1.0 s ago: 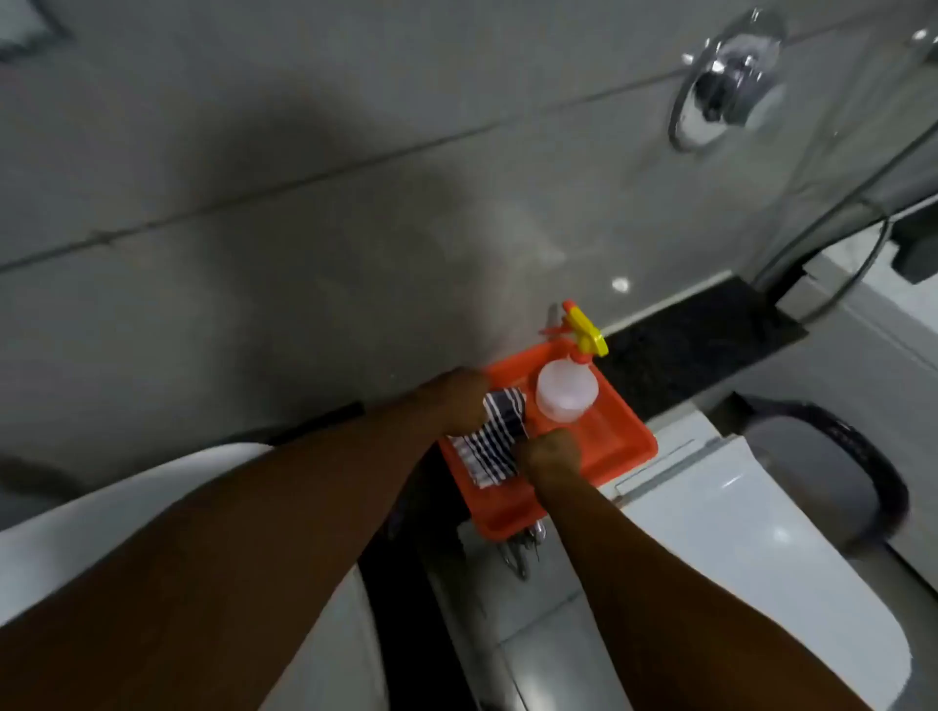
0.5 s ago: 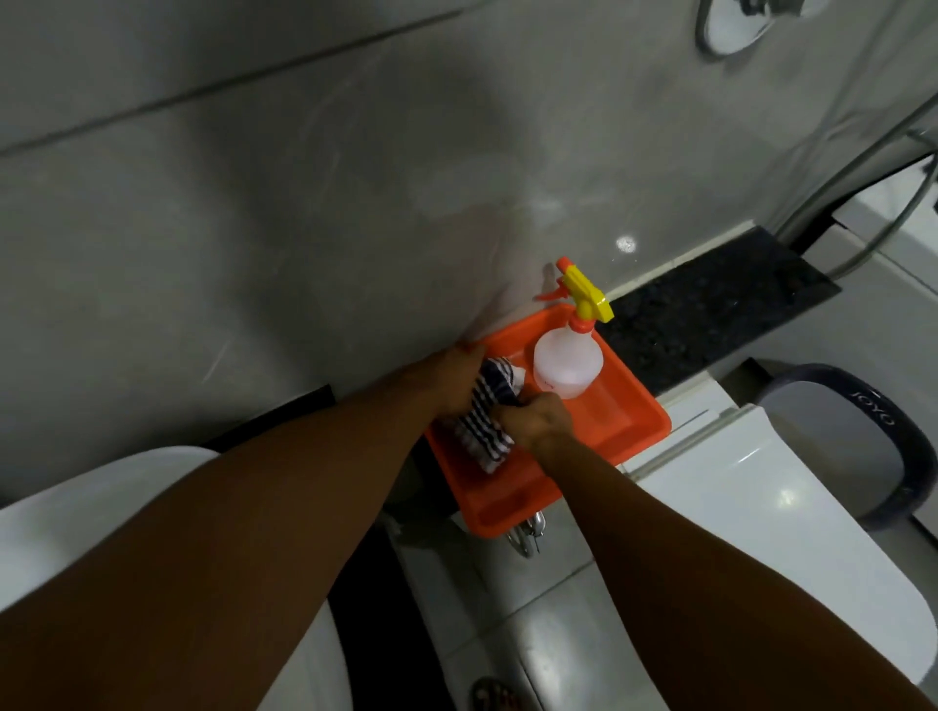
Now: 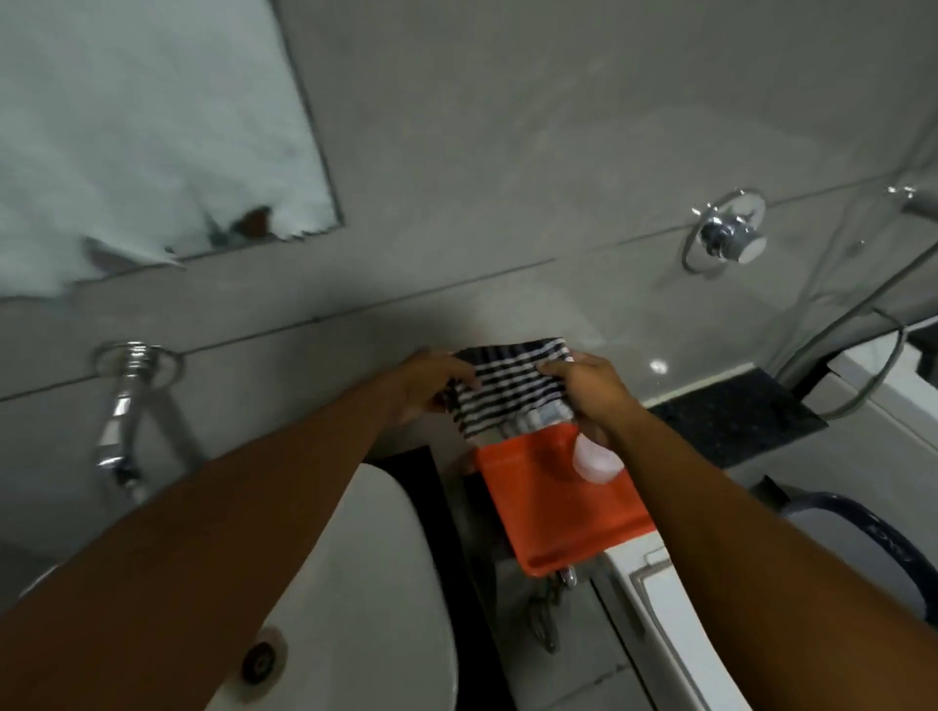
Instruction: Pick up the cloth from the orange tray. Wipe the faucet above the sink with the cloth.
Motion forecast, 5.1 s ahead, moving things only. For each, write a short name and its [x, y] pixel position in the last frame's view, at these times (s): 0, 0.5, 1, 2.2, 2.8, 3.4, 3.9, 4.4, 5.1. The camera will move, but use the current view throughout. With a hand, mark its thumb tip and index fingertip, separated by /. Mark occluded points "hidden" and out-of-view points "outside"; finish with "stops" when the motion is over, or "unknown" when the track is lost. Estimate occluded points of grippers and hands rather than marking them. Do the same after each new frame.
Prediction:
black and white checked cloth: [509, 387] [149, 349] [157, 380] hidden [160, 502] [101, 456] [145, 434] [159, 534] [212, 568]
left hand: [478, 394]/[479, 387] [71, 337]/[86, 340] [115, 368]/[97, 381] [179, 441]/[126, 393] [89, 494]/[137, 474] [166, 383]/[127, 353] [148, 429]/[124, 421] [14, 501]/[176, 458] [174, 573]/[190, 543]
right hand: [538, 375]/[533, 368] [210, 343]/[218, 350] [174, 331]/[192, 337] [270, 335]/[243, 274] [277, 337]/[243, 275] [280, 339]/[249, 279] [273, 357]/[241, 285] [223, 393]/[242, 326] [228, 558]/[232, 528]

